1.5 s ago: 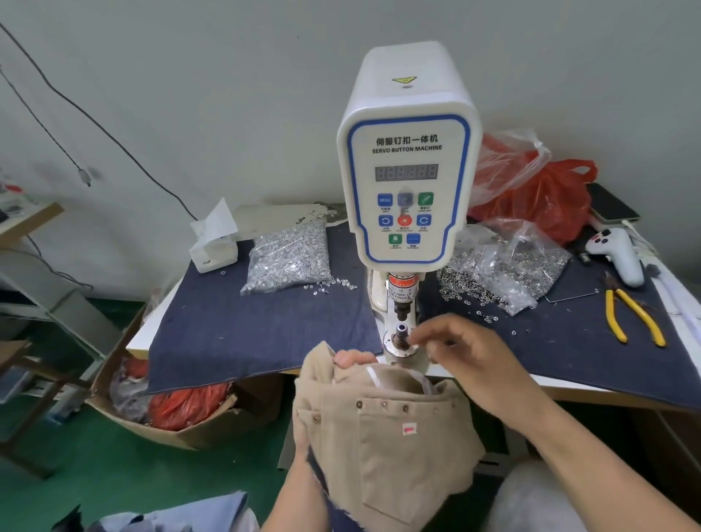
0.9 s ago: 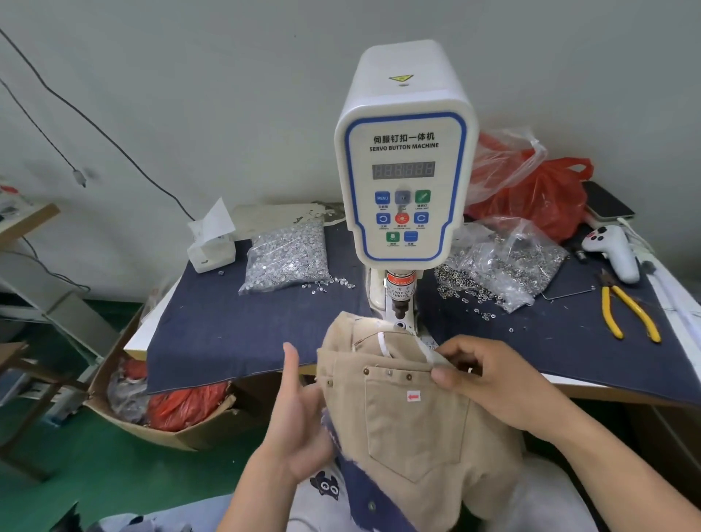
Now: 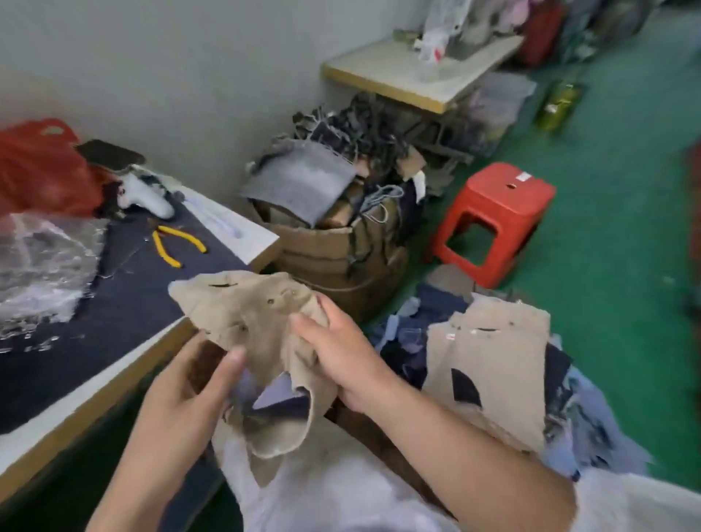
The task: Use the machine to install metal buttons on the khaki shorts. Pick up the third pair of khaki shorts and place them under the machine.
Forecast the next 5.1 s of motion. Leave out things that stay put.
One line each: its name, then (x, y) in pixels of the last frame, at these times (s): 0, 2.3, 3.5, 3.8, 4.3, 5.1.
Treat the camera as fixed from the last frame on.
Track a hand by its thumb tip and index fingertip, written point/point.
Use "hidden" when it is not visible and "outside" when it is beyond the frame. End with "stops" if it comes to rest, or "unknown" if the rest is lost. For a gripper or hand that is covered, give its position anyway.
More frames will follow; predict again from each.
right hand: (290, 313)/(286, 293) outside outside outside outside outside

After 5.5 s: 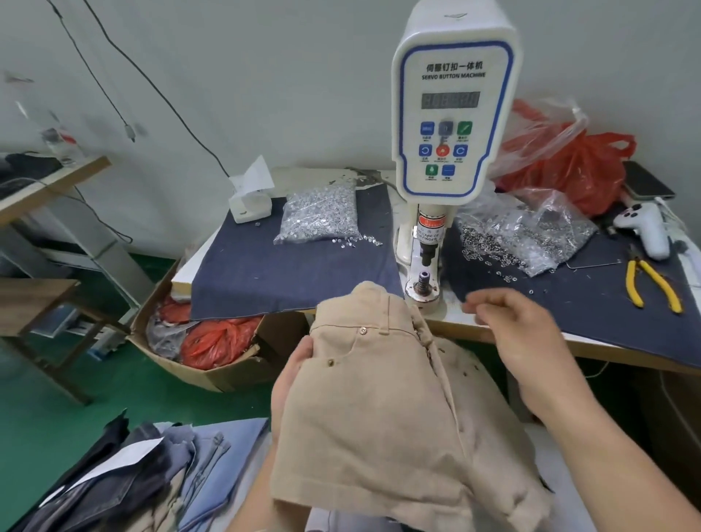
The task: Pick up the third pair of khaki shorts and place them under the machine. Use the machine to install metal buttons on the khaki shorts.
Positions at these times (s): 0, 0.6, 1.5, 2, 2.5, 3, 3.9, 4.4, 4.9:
khaki shorts: (412, 392) (380, 389) (403, 402) (409, 366) (450, 394) (375, 351) (362, 327) (362, 335) (361, 333)
right hand: (480, 308)/(463, 303) (458, 342)/(458, 311) (423, 325)/(434, 318) (452, 309)/(444, 302) (446, 302)/(432, 305) (483, 247)/(491, 251) (483, 256)/(492, 258) (492, 252)/(492, 256) (472, 245)/(470, 238)

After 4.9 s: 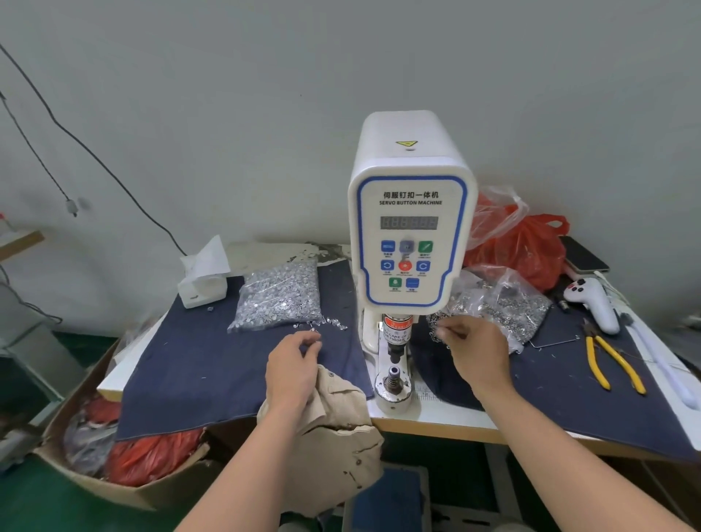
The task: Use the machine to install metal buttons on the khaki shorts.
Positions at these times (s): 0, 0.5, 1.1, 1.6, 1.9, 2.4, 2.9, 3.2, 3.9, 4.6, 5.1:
khaki shorts: (329, 439) (324, 450) (349, 475) (349, 479) (353, 479) (379, 471) (382, 467) (383, 465) (384, 502) (392, 505) (411, 474)
left hand: (314, 341)/(318, 334) (324, 350)/(324, 347) (351, 372)/(351, 366) (354, 373)/(354, 368) (361, 371)/(359, 369) (391, 361)/(394, 362) (391, 363)/(395, 367) (391, 362)/(394, 365) (370, 369)/(371, 374) (401, 450)/(392, 439) (374, 387)/(370, 405)
right hand: (440, 331)/(437, 324) (400, 364)/(400, 365) (394, 367)/(393, 371) (393, 366)/(391, 370) (393, 366)/(387, 369) (456, 356)/(444, 355) (462, 359)/(446, 357) (462, 359)/(446, 358) (390, 439)/(398, 424) (407, 442)/(411, 439) (418, 389)/(422, 403)

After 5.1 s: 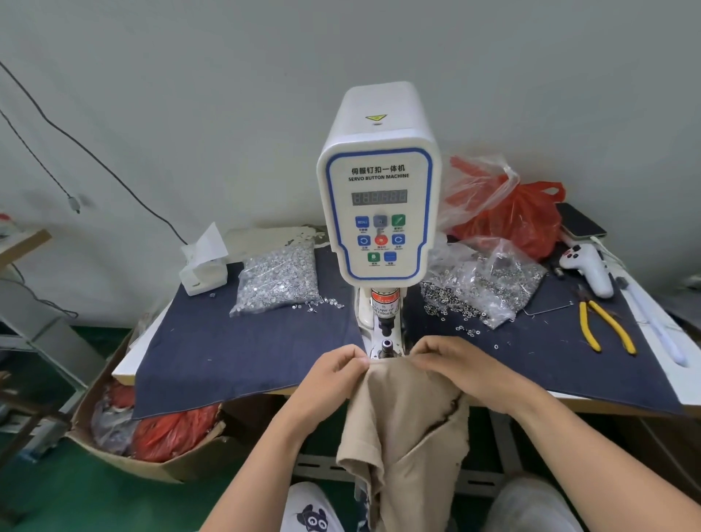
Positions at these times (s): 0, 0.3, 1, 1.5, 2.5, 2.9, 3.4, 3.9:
khaki shorts: (403, 437) (399, 402) (400, 411) (400, 418) (400, 424) (390, 438) (418, 436) (344, 431)
left hand: (366, 359)/(364, 376) (363, 339)/(360, 359) (361, 340)/(353, 363) (360, 338)/(354, 361) (363, 345)/(355, 369) (384, 366)/(379, 390) (396, 381)/(395, 375) (335, 324)/(319, 355)
right hand: (408, 359)/(413, 371) (408, 341)/(401, 351) (412, 343)/(399, 339) (412, 341)/(398, 338) (411, 358)/(400, 355) (391, 378)/(403, 392) (426, 367)/(432, 382) (465, 324)/(475, 333)

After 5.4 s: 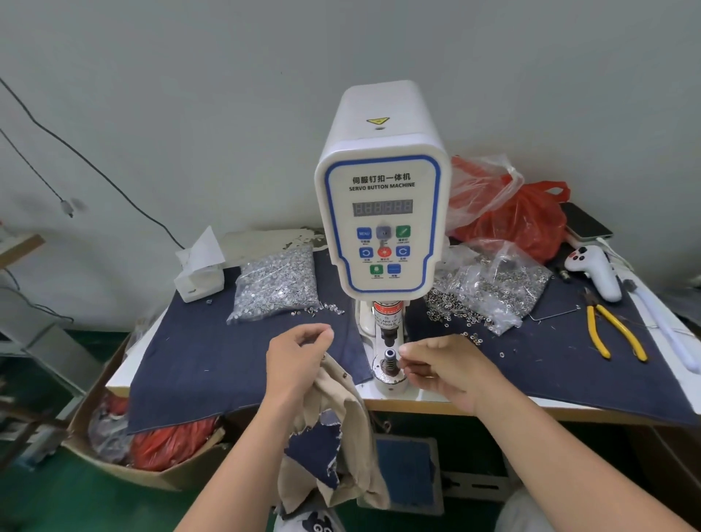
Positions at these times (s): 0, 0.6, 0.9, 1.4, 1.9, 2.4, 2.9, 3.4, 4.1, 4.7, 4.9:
khaki shorts: (334, 439) (361, 456) (373, 451) (381, 450) (384, 446) (388, 456) (407, 444) (408, 432) stops
left hand: (328, 331)/(330, 328) (367, 349)/(365, 345) (381, 347)/(381, 341) (390, 351)/(392, 349) (380, 341)/(381, 342) (376, 373)/(385, 374) (377, 355)/(376, 378) (364, 342)/(364, 369) stops
right hand: (399, 353)/(396, 357) (391, 350)/(388, 354) (406, 348)/(391, 350) (447, 348)/(432, 354) (443, 346)/(430, 353) (390, 387)/(395, 390) (414, 362)/(424, 378) (410, 348)/(418, 365) stops

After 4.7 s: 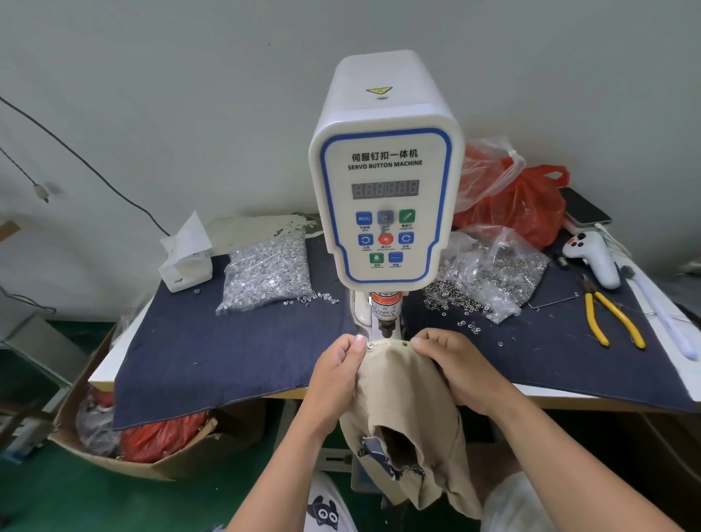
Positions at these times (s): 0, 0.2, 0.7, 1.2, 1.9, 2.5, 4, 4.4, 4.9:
khaki shorts: (403, 422) (404, 422) (408, 453) (346, 459) (413, 469) (420, 460) (301, 412) (300, 409) (303, 414)
left hand: (362, 334)/(358, 361) (362, 334)/(359, 364) (389, 393)/(386, 407) (278, 382)/(275, 391) (368, 380)/(372, 367) (346, 394)/(348, 385) (306, 303)/(299, 307) (307, 297)/(306, 305) (309, 309)/(311, 300)
right hand: (411, 341)/(416, 358) (410, 340)/(415, 358) (397, 372)/(400, 391) (403, 440)/(393, 427) (385, 398)/(389, 379) (410, 408)/(415, 392) (456, 313)/(459, 315) (463, 326)/(469, 326) (471, 312)/(471, 315)

